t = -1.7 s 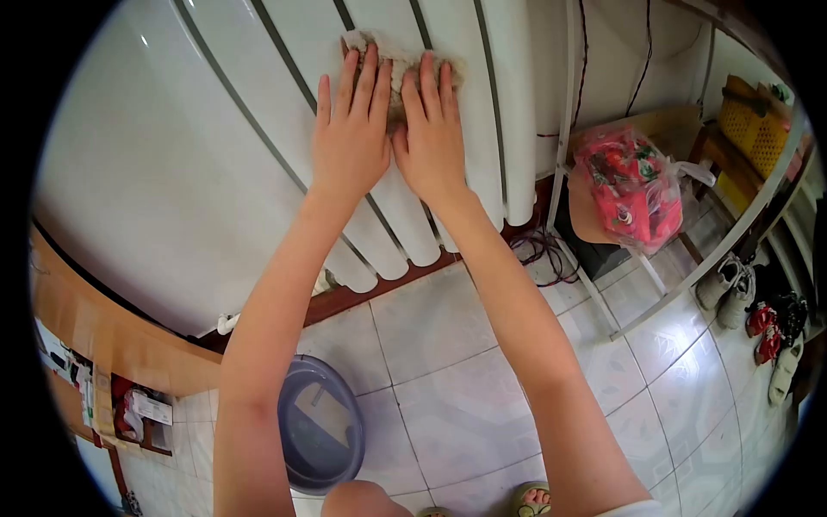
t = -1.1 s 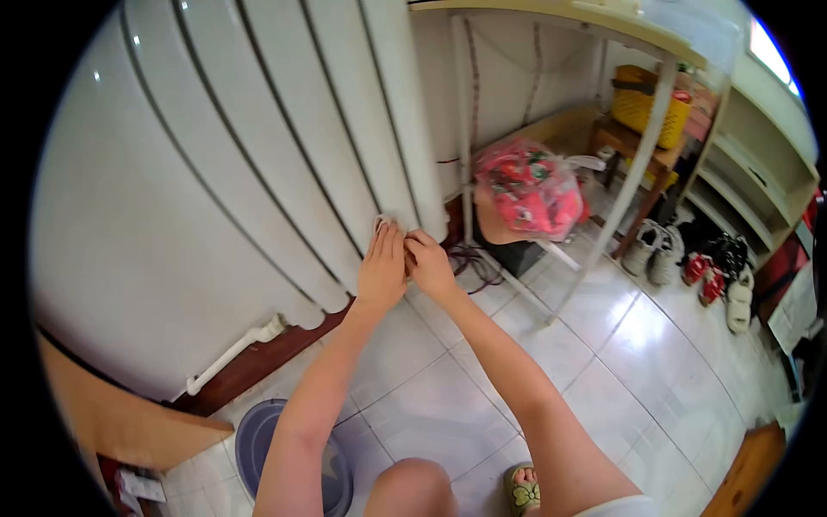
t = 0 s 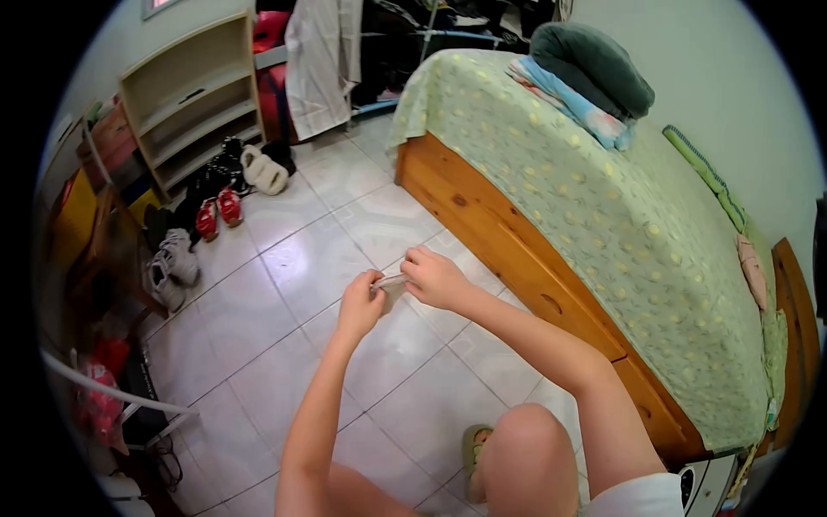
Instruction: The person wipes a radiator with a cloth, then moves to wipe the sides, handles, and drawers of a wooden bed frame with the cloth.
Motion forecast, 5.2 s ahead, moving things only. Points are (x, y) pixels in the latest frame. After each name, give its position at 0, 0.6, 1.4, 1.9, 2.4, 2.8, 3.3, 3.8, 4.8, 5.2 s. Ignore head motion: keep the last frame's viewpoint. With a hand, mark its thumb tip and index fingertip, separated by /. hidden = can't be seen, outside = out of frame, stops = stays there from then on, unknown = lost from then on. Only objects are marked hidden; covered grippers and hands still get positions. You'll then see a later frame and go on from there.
small grey and pink cleaning cloth: (392, 288) (496, 237) (446, 182) (430, 165) (401, 168) (401, 168) (421, 169) (459, 190) (408, 165) (427, 184)
left hand: (381, 290)/(381, 281) (483, 241)/(484, 236) (443, 185)/(438, 183) (426, 170)/(423, 171) (416, 162)/(407, 159) (413, 165)/(403, 166) (442, 178)/(423, 175) (474, 209)/(463, 196) (418, 174)/(408, 171) (444, 206)/(425, 200)
right hand: (408, 285)/(409, 277) (508, 231)/(507, 228) (454, 188)/(452, 180) (436, 158)/(435, 155) (413, 159)/(406, 156) (418, 161)/(411, 157) (430, 170)/(421, 163) (471, 199)/(459, 192) (417, 164)/(406, 157) (435, 190)/(422, 183)

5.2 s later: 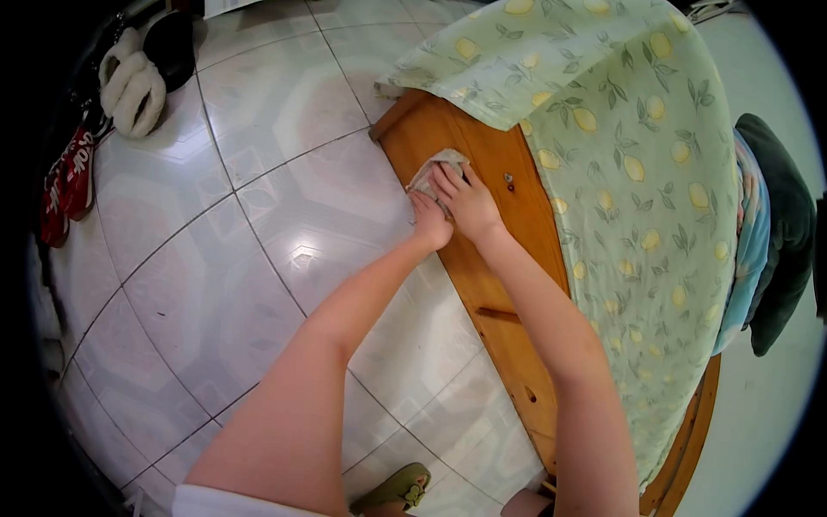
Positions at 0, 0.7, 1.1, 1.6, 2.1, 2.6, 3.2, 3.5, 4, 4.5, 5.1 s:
small grey and pink cleaning cloth: (434, 173) (497, 262) (531, 283) (486, 173) (471, 128) (537, 291) (497, 276) (470, 253) (524, 284) (554, 347) (557, 392)
left hand: (447, 219)/(416, 189) (512, 302)/(486, 271) (534, 322)/(512, 286) (534, 204)/(501, 154) (511, 179)/(499, 126) (524, 339)/(527, 301) (496, 328)/(500, 294) (489, 292)/(482, 279) (503, 328)/(521, 293) (520, 359)/(549, 347) (529, 396)/(557, 386)
right hand: (453, 208)/(432, 180) (518, 298)/(500, 273) (553, 319)/(544, 290) (555, 196)/(541, 157) (540, 179)/(542, 141) (556, 332)/(554, 307) (509, 313)/(501, 295) (478, 287)/(463, 262) (518, 317)/(526, 296) (534, 378)/(557, 360) (538, 408)/(563, 398)

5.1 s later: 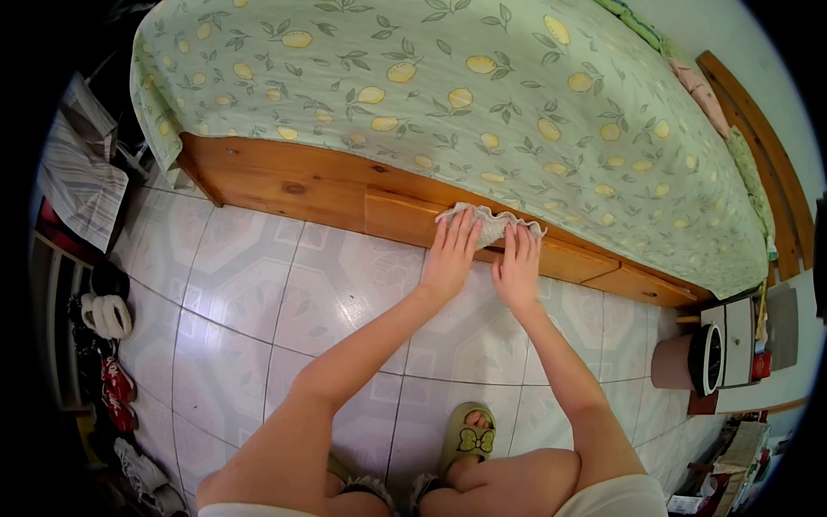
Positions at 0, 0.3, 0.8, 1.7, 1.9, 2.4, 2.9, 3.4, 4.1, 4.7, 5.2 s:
small grey and pink cleaning cloth: (492, 225) (433, 215) (358, 175) (576, 254) (573, 255) (467, 221) (392, 199) (483, 221) (618, 262) (599, 263) (529, 235)
left hand: (463, 256)/(475, 220) (411, 243)/(414, 204) (367, 209)/(352, 177) (558, 268)/(572, 242) (551, 268)/(568, 244) (438, 245)/(447, 211) (388, 224)/(385, 197) (477, 239)/(478, 216) (595, 272)/(613, 256) (570, 277)/(592, 256) (511, 257)/(521, 231)
right hand: (500, 259)/(509, 226) (445, 245)/(451, 209) (370, 213)/(367, 177) (566, 262)/(595, 248) (560, 265)/(592, 248) (468, 253)/(486, 220) (394, 237)/(395, 210) (478, 254)/(484, 228) (607, 256)/(630, 257) (590, 261)/(614, 258) (513, 252)/(538, 236)

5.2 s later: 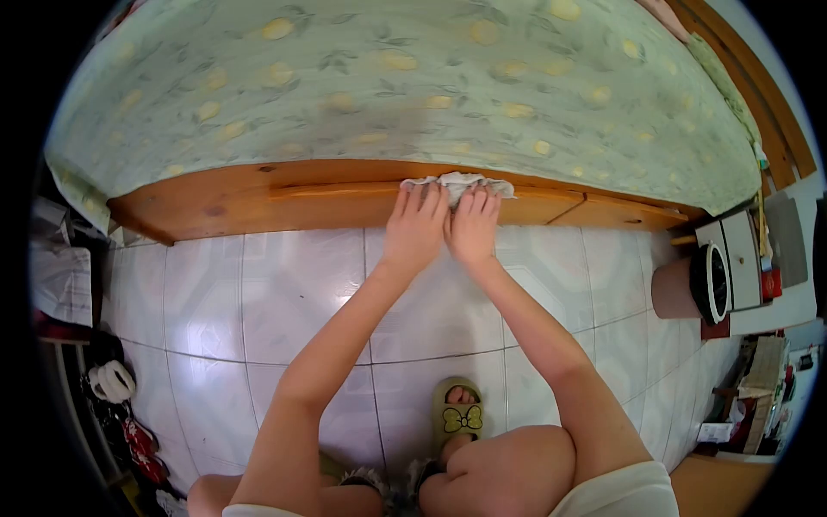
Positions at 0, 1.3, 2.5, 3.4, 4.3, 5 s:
small grey and pink cleaning cloth: (456, 187) (576, 193) (381, 202) (386, 193) (369, 206) (366, 202)
left hand: (438, 219)/(441, 187) (565, 212)/(569, 197) (364, 216)/(354, 203) (363, 212)/(363, 197) (343, 220)/(344, 202) (341, 221)/(341, 207)
right hand: (446, 211)/(469, 186) (567, 211)/(582, 194) (401, 219)/(396, 191) (410, 207)/(401, 191) (405, 210)/(390, 192) (404, 206)/(389, 192)

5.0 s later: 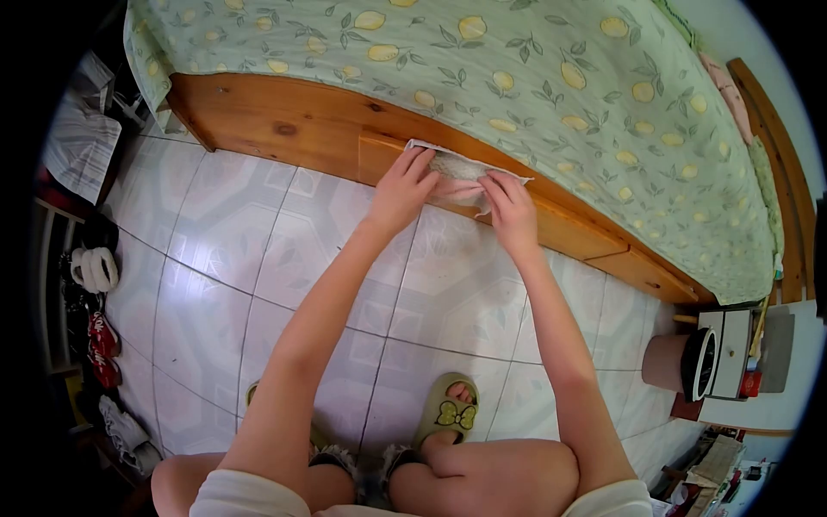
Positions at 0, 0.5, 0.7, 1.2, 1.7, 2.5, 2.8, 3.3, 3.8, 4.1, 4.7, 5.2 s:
small grey and pink cleaning cloth: (459, 180) (434, 219) (433, 196) (424, 154) (370, 144) (432, 181) (457, 191) (357, 157) (419, 181) (498, 206) (407, 153) (387, 145)
left hand: (425, 188)/(433, 175) (407, 216)/(400, 206) (398, 192)/(390, 180) (404, 157)/(412, 141) (384, 178)/(366, 145) (442, 208)/(434, 177) (455, 212)/(454, 182) (354, 181)/(352, 163) (431, 212)/(418, 178) (494, 234)/(481, 194) (414, 180)/(390, 146) (373, 173)/(361, 142)
right hand: (491, 197)/(485, 179) (480, 200)/(477, 196) (475, 188)/(473, 182) (449, 170)/(448, 151) (385, 168)/(379, 147) (451, 204)/(418, 184) (468, 210)/(437, 191) (371, 184)/(350, 170) (434, 196)/(402, 178) (506, 224)/(485, 201) (413, 178)/(383, 158) (387, 173)/(364, 145)

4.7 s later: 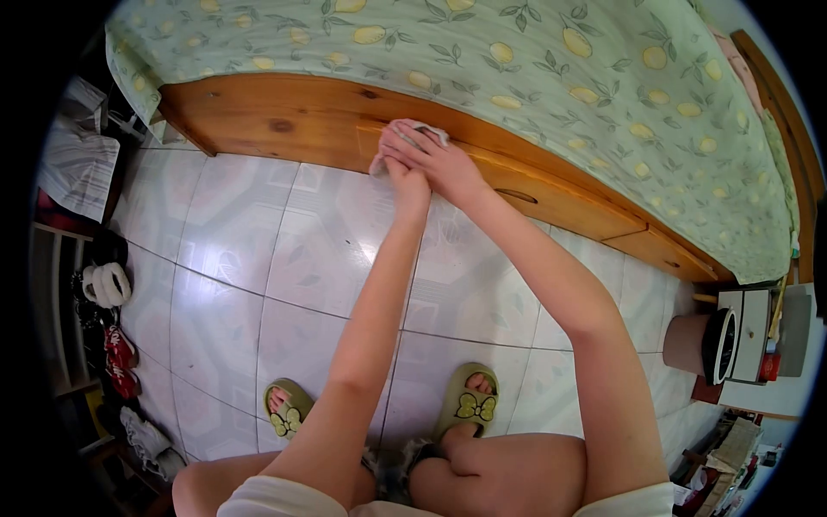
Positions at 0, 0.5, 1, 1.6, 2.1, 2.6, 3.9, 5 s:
small grey and pink cleaning cloth: (408, 140) (387, 132) (492, 165) (620, 214) (625, 217) (637, 224) (609, 234) (595, 228)
left hand: (418, 167)/(391, 134) (374, 163)/(360, 132) (482, 195)/(488, 154) (609, 226)/(620, 207) (613, 223)/(625, 211) (615, 226)/(634, 218) (590, 239)/(606, 243) (581, 232)/(607, 234)
right hand: (417, 165)/(383, 146) (389, 162)/(362, 135) (501, 194)/(498, 161) (611, 226)/(629, 211) (604, 228)/(633, 215) (625, 216)/(650, 222) (609, 237)/(606, 238) (593, 238)/(592, 226)

